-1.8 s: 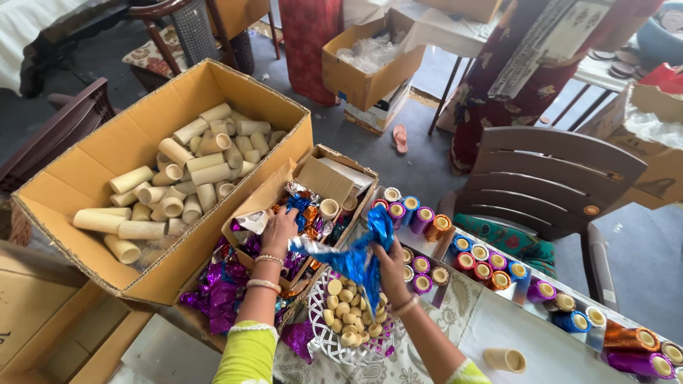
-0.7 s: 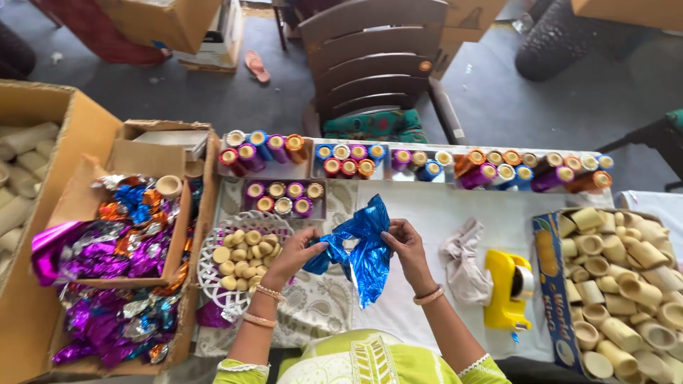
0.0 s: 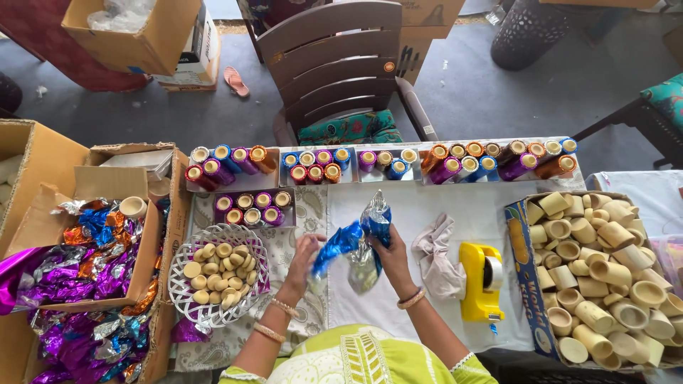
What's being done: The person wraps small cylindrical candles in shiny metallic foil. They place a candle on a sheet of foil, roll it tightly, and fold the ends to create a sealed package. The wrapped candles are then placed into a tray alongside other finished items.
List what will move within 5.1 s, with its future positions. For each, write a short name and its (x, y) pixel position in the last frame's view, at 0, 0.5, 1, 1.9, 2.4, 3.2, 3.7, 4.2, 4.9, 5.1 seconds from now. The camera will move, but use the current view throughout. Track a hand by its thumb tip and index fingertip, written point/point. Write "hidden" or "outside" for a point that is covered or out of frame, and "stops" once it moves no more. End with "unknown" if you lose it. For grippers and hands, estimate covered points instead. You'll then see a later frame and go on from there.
blue and silver foil sheet: (365, 240) (365, 243) (357, 246) (354, 256) (351, 254) (347, 250) (349, 248) (348, 247) (352, 248) (347, 240)
left hand: (314, 240)/(324, 242) (328, 252)/(330, 250) (343, 248)/(336, 243) (342, 252)/(324, 214) (327, 236)/(334, 230) (319, 237)/(325, 223) (337, 251)/(329, 214) (350, 253)/(335, 224) (353, 254)/(344, 218) (358, 244)/(334, 212)
right hand: (368, 238)/(372, 227) (388, 234)/(383, 227) (361, 250)/(368, 232) (368, 236)/(371, 229) (358, 249)/(371, 230) (366, 232)/(370, 226) (368, 238)/(368, 233) (365, 234)/(367, 229) (368, 236)/(370, 233) (362, 242)/(363, 235)

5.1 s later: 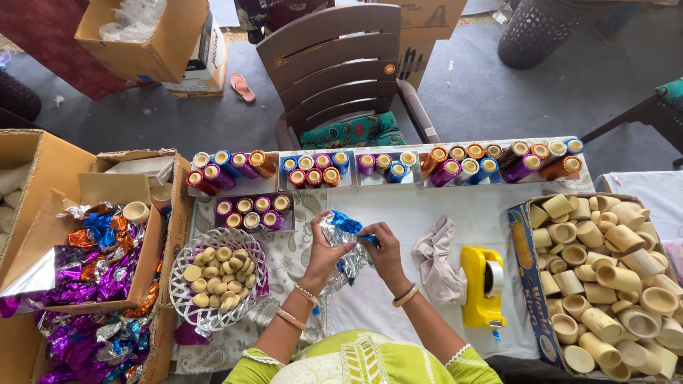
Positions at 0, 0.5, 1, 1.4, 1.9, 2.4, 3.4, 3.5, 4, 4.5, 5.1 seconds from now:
blue and silver foil sheet: (346, 239) (351, 248) (346, 252) (344, 251) (344, 247) (350, 246) (331, 247) (312, 245) (336, 239) (345, 238) (347, 232)
cream cylindrical candle: hidden hidden hidden hidden hidden hidden (358, 232) (357, 235) (391, 221) stops
left hand: (356, 243)/(332, 211) (351, 248)/(335, 212) (346, 250)/(331, 212) (346, 241)/(342, 214) (334, 232)/(323, 205) (329, 228)/(316, 211) (314, 256)/(317, 239) (318, 260)/(317, 247) (331, 255)/(328, 233) (342, 252)/(326, 236) (337, 249)/(338, 243)
right hand: (361, 241)/(362, 234) (355, 235)/(360, 236) (358, 252)/(345, 234) (356, 252)/(356, 245) (376, 236)/(380, 230) (383, 230)/(378, 224) (364, 251)/(364, 221) (350, 250)/(354, 218) (382, 227)/(393, 209) (361, 253)/(362, 235) (358, 262)/(353, 251)

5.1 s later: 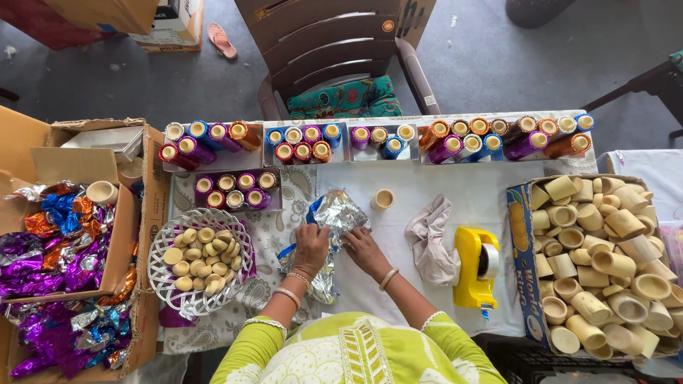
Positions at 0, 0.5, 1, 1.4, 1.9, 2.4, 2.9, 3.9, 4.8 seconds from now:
blue and silver foil sheet: (336, 217) (333, 221) (338, 224) (330, 218) (326, 217) (323, 215) (320, 225) (326, 224) (329, 224)
blue and silver foil scrap: hidden hidden (293, 263) (288, 267) (294, 274) (286, 290) (224, 288) (107, 298) (58, 280)
left hand: (325, 234)/(326, 228) (326, 252)/(326, 250) (315, 266)/(311, 264) (308, 248)/(302, 231) (302, 244)/(303, 238) (284, 256)/(290, 253) (205, 275)/(199, 277) (92, 290)/(94, 285) (97, 297)/(79, 289)
right hand: (347, 248)/(342, 237) (344, 242)/(340, 232) (345, 246)/(340, 233) (320, 242)/(311, 228) (320, 247)/(311, 228) (317, 248)/(309, 228) (320, 237)/(311, 226) (322, 239)/(318, 228) (323, 239)/(320, 230)

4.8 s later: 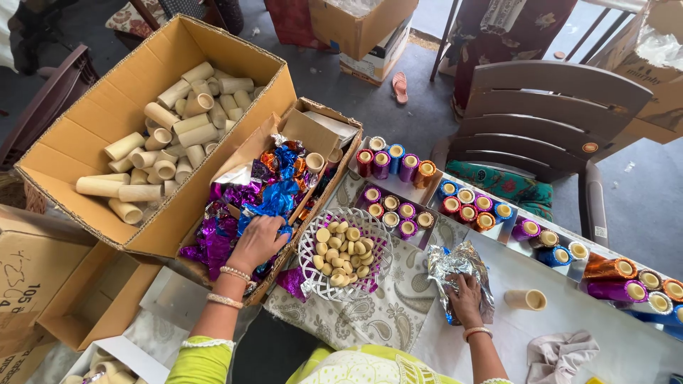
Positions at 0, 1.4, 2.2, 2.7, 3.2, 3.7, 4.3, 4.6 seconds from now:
blue and silver foil sheet: (459, 277) (463, 276) (463, 278) (460, 275) (466, 301) (469, 308) (474, 306) (485, 300)
blue and silver foil scrap: (273, 207) (290, 228) hidden hidden hidden hidden hidden hidden
left hand: (287, 234)/(280, 221) (279, 224)/(283, 217) (289, 232)/(271, 227) (287, 229)/(273, 213) (407, 303)/(415, 297) (438, 289)/(442, 274) (440, 300)/(455, 289) (441, 303)/(454, 292)
right hand: (447, 287)/(448, 278) (450, 284)/(451, 276) (451, 285)/(452, 278) (448, 282)/(449, 275) (451, 313)/(453, 295) (477, 342)/(487, 312) (493, 319)/(486, 298) (472, 280)/(478, 261)

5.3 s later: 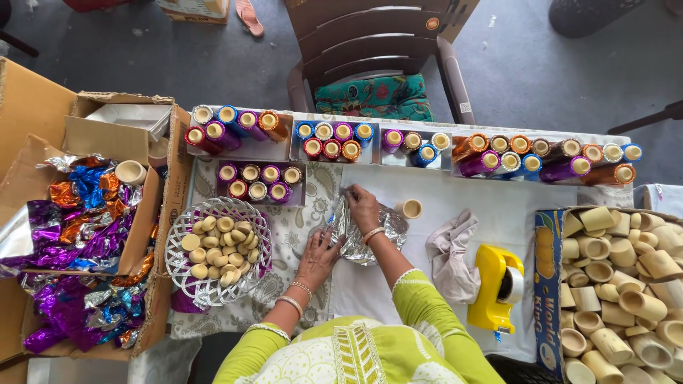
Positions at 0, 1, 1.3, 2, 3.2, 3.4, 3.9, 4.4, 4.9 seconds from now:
left hand: (339, 253)/(344, 235) (326, 222)/(323, 231) (319, 232)/(316, 234) (339, 236)/(346, 218) (370, 243)/(372, 209) (372, 240)/(368, 204) (369, 238)/(364, 203) (364, 235)/(350, 197) (338, 217)/(321, 192)
right hand: (344, 194)/(349, 191) (333, 225)/(331, 202) (332, 226)/(331, 201) (343, 223)/(340, 195) (392, 265)/(389, 261) (408, 258)/(407, 254) (361, 225)/(366, 205) (372, 225)/(383, 201) (378, 230)/(383, 211)

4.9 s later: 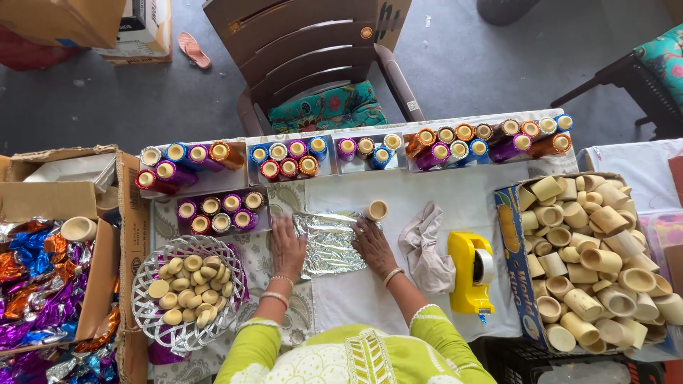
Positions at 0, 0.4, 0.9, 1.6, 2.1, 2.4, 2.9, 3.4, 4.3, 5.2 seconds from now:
blue and silver foil sheet: (329, 243) (336, 242) (334, 242) (339, 239) (336, 229) (334, 236) (347, 232) (354, 231) (363, 230) (357, 228)
cream cylindrical candle: (376, 211) (376, 211) (376, 211) (377, 210) (378, 225) (343, 239) (356, 235) (352, 229) (378, 223) (368, 230)
left hand: (310, 235)/(289, 213) (341, 265)/(333, 232) (342, 271)/(333, 233) (342, 271)/(332, 233) (357, 258)/(333, 227) (352, 258)/(349, 237) (342, 238)/(339, 216) (320, 230)/(313, 219) (334, 247)/(340, 244) (323, 234)/(344, 224)
right hand: (352, 241)/(353, 221) (350, 256)/(349, 233) (346, 252)/(346, 229) (367, 220)/(376, 201) (370, 233)/(381, 220) (343, 249)/(353, 228) (351, 246)/(364, 228) (349, 242)/(359, 223) (373, 235)/(383, 216) (366, 240)/(370, 223)

